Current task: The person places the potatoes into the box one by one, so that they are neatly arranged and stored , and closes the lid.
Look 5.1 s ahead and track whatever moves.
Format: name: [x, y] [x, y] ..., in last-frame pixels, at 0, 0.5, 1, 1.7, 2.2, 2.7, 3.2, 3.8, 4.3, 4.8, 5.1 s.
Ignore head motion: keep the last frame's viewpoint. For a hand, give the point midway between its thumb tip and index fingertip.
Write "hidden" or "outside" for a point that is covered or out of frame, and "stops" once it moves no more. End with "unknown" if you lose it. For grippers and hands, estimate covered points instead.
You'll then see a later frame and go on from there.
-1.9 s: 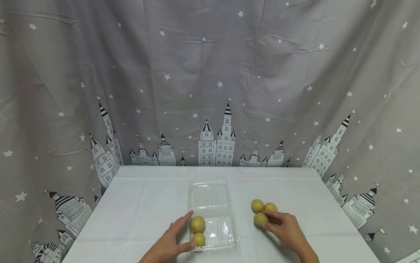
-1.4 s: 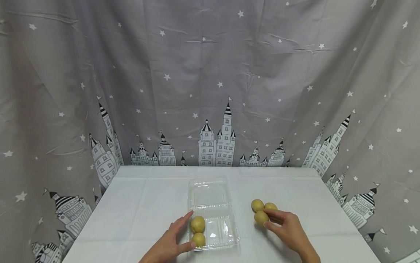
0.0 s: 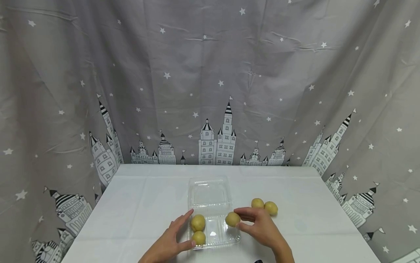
yellow potato: [233, 219] [226, 220] [215, 228] [213, 235] stops
right hand: [227, 217] [220, 219] [208, 226] [206, 234] [206, 235] [205, 235] [205, 229] [214, 220] [229, 214] [248, 214] [259, 213]

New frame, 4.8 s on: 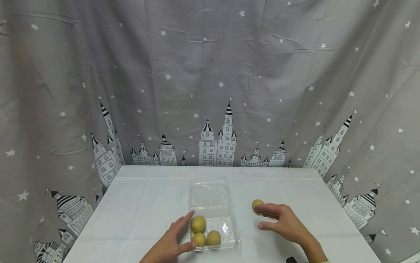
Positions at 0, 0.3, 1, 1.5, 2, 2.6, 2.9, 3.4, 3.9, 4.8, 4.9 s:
right hand: [248, 215] [260, 214] [276, 212] [274, 211] [271, 212] [266, 210] [264, 208] [263, 208] [268, 208] [261, 205] [260, 206]

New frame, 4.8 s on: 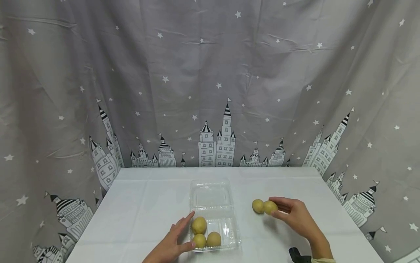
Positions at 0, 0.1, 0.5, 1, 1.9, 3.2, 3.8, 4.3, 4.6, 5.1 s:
yellow potato: [270, 207] [270, 208] [263, 212] [251, 209] [227, 215] [217, 221] [214, 224] stops
right hand: [261, 205] [260, 206] [254, 209] [241, 207] [218, 212] [207, 218] [203, 222] stops

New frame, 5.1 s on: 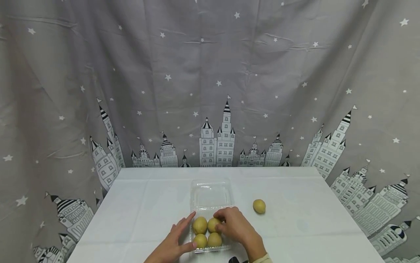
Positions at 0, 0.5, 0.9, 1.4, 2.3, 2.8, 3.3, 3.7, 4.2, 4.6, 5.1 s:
right hand: [207, 222] [211, 219] [221, 214] [243, 210] [270, 210] [270, 209] [264, 207] [259, 206] [254, 206] stops

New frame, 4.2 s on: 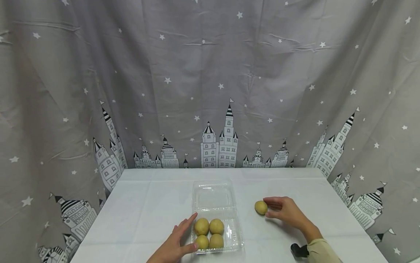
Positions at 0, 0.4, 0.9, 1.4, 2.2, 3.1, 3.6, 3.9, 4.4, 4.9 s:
yellow potato: [261, 207] [260, 207] [262, 208] [264, 209] [255, 209] [241, 217] [236, 221] [233, 223] [231, 227] [230, 229]
right hand: [256, 206] [253, 206] [254, 206] [256, 207] [248, 208] [233, 216] [228, 219] [225, 223] [222, 228] [224, 231]

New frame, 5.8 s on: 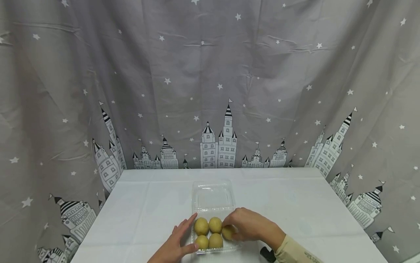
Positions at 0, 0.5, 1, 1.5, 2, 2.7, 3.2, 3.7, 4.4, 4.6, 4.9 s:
clear plastic box with hinged lid: [215, 216] [215, 216] [215, 216] [215, 216] [215, 216] [215, 216] [214, 215] [214, 214] [216, 217] [216, 220] [216, 229]
left hand: [191, 228] [191, 228] [191, 228] [184, 217] [172, 194] [176, 190] [181, 192] [178, 188] [179, 195] [181, 202] [183, 214]
right hand: [220, 232] [219, 232] [221, 226] [222, 214] [225, 191] [230, 185] [229, 185] [231, 183] [234, 190] [234, 195] [233, 206]

